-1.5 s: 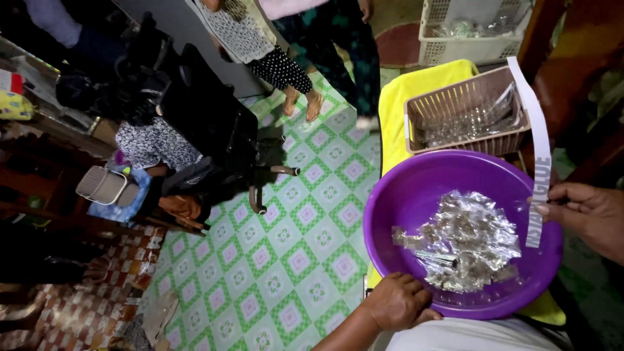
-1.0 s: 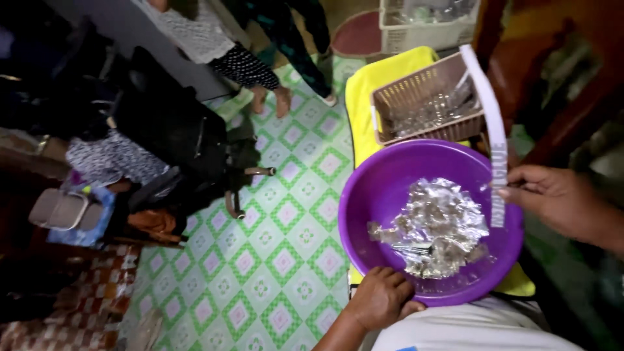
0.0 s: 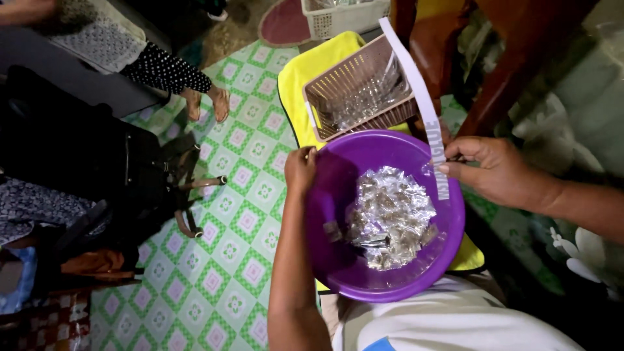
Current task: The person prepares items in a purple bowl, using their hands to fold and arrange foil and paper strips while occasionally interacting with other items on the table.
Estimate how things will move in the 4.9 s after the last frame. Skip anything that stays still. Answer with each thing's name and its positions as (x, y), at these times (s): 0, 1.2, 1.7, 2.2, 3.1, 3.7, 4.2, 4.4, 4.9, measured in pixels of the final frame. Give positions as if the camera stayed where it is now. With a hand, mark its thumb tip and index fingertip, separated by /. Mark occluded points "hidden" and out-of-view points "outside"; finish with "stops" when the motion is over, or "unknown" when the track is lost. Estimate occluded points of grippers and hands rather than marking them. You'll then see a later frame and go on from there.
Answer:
white printed paper strip: (426, 105) (422, 125) (419, 122) (426, 110) (408, 138) (408, 159) (411, 162) (406, 161) (408, 172)
small clear plastic packet: hidden hidden (355, 205) (343, 203) (404, 202) (411, 199) (415, 202) (417, 201) (412, 203)
left hand: (314, 150)/(314, 149) (355, 224)/(352, 206) (345, 202)/(344, 204) (337, 201)/(334, 201) (396, 202)/(393, 199) (395, 200)/(397, 188) (403, 202)/(407, 195) (410, 200)/(411, 197) (398, 191)/(398, 193)
right hand: (440, 168)/(435, 164) (438, 183)/(430, 173) (438, 181)/(429, 172) (443, 165)/(437, 142) (425, 199)/(415, 182) (423, 195)/(423, 196) (425, 192)/(427, 198) (421, 198)/(424, 199) (421, 206)/(425, 202)

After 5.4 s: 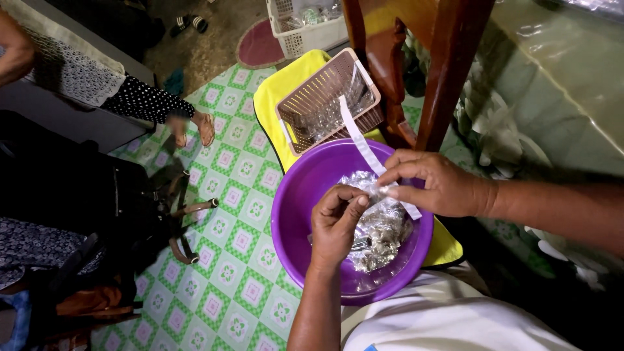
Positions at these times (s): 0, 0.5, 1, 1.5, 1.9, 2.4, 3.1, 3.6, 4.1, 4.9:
white printed paper strip: (371, 158) (369, 138) (366, 143) (359, 170) (355, 170) (347, 172) stops
small clear plastic packet: (377, 195) (399, 205) (404, 206) (394, 211) (394, 211) (389, 209) (390, 213) (391, 215) stops
left hand: (372, 197)/(369, 195) (402, 218)/(391, 200) (403, 210)/(396, 207) (385, 202)/(378, 207) (386, 200)/(380, 203) (377, 198)/(372, 202) (378, 202)/(372, 207) (380, 204)/(374, 209) (381, 210)/(376, 214) (381, 209)/(375, 214)
right hand: (388, 190)/(380, 188) (389, 179)/(373, 174) (388, 182)/(366, 160) (386, 197)/(380, 190) (387, 196)/(380, 190) (391, 199)/(381, 191) (390, 201)/(387, 199) (392, 207)/(394, 202) (392, 212)/(394, 208) (394, 213)/(396, 210)

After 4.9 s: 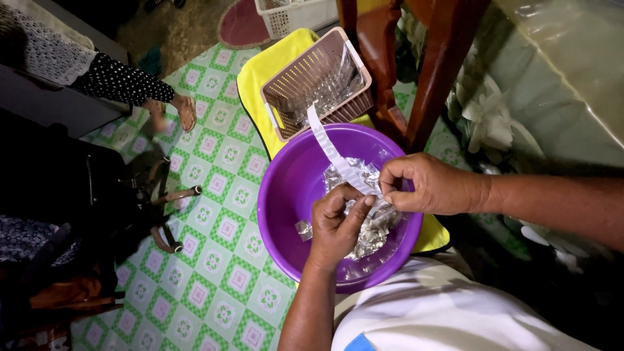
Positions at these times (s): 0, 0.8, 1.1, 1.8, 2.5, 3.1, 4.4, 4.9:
white printed paper strip: (334, 158) (355, 163) (361, 166) (360, 167) (352, 170) (350, 169) stops
small metal stapler: hidden hidden (346, 228) (324, 215) (352, 211) (360, 212) stops
small clear plastic packet: (383, 208) (383, 211) (386, 212) (384, 211) (378, 215) stops
left hand: (372, 198)/(365, 203) (356, 197)/(360, 189) (340, 243)/(340, 225) (328, 229)/(322, 212) (363, 227)/(351, 204) (376, 224)/(358, 210) stops
right hand: (384, 201)/(387, 198) (388, 200)/(391, 198) (389, 199)/(392, 197) (389, 198)/(391, 198) (383, 209)/(388, 207) (381, 210)/(390, 209) (378, 225)/(373, 201) (380, 218)/(370, 199)

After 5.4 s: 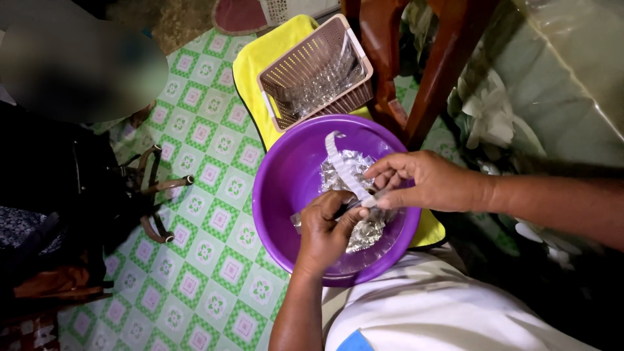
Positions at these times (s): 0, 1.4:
white printed paper strip: (343, 171) (362, 163)
small metal stapler: (355, 206) (344, 225)
small clear plastic packet: (377, 209) (396, 186)
left hand: (368, 210)/(354, 206) (352, 246)/(333, 231)
right hand: (381, 205)/(367, 176) (390, 177)/(387, 171)

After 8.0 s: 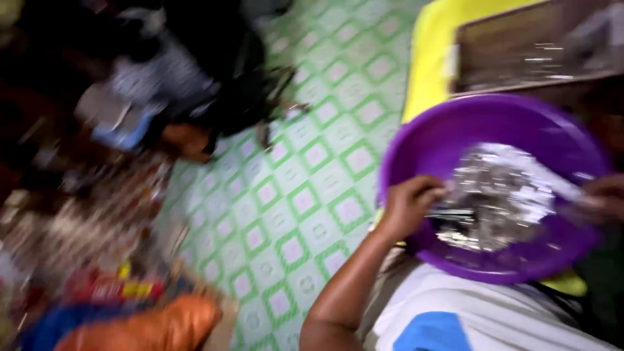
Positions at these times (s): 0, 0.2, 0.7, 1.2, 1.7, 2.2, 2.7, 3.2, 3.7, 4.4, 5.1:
white printed paper strip: (536, 174) (530, 181) (526, 178) (532, 179) (523, 181) (511, 171) (516, 169) (517, 170) (523, 169) stops
small clear plastic packet: (579, 210) (570, 222) (564, 218) (561, 221) (558, 226) (564, 224) (565, 229) (562, 231) (569, 223) (568, 220) (574, 219)
small clear plastic packet: (450, 192) (470, 195) (525, 203) (545, 215) (543, 216) (548, 212) (556, 216) (557, 217) (559, 214) (562, 211) (563, 210)
left hand: (443, 193)/(445, 185) (461, 190)/(463, 182) (518, 200)/(516, 192) (543, 208)/(523, 190) (539, 206)/(528, 201) (547, 203)/(530, 202) (568, 209)/(548, 207) (566, 211)/(547, 210) (565, 206)/(539, 210) stops
right hand: (582, 213)/(574, 195) (577, 209)/(567, 198) (565, 207)/(558, 197) (567, 210)/(548, 199) (571, 212)/(545, 198) (577, 209)/(551, 199) (563, 212)/(549, 203) (562, 215)/(552, 205) (563, 215)/(560, 210) (563, 211)/(555, 201) (567, 210)/(560, 203)

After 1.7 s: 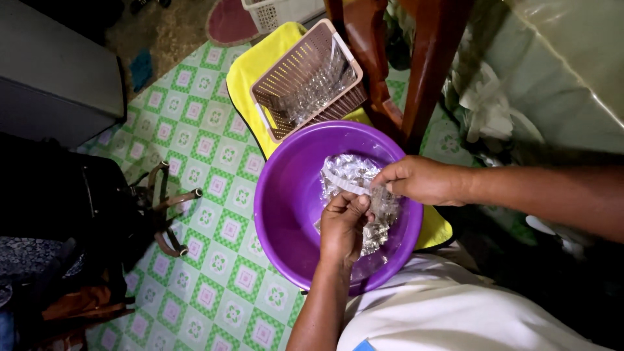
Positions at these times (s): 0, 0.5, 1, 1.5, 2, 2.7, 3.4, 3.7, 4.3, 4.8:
white printed paper strip: (346, 184) (331, 184) (329, 184) (332, 183) (338, 178) (338, 177) (339, 175) (339, 178) (339, 179) (344, 177)
small clear plastic packet: (387, 203) (387, 201) (388, 206) (389, 207) (392, 196) stops
small clear plastic packet: (372, 203) (371, 200) (374, 202) (377, 201) (378, 196) (378, 194) stops
right hand: (387, 188)/(369, 187) (386, 187)/(370, 187) (377, 196)/(369, 192) (380, 197)/(373, 191) (385, 193)/(382, 189) (384, 190)/(377, 183) (385, 187)/(381, 183) (385, 189)/(379, 185) (385, 187)/(379, 182) (390, 188)/(385, 181)

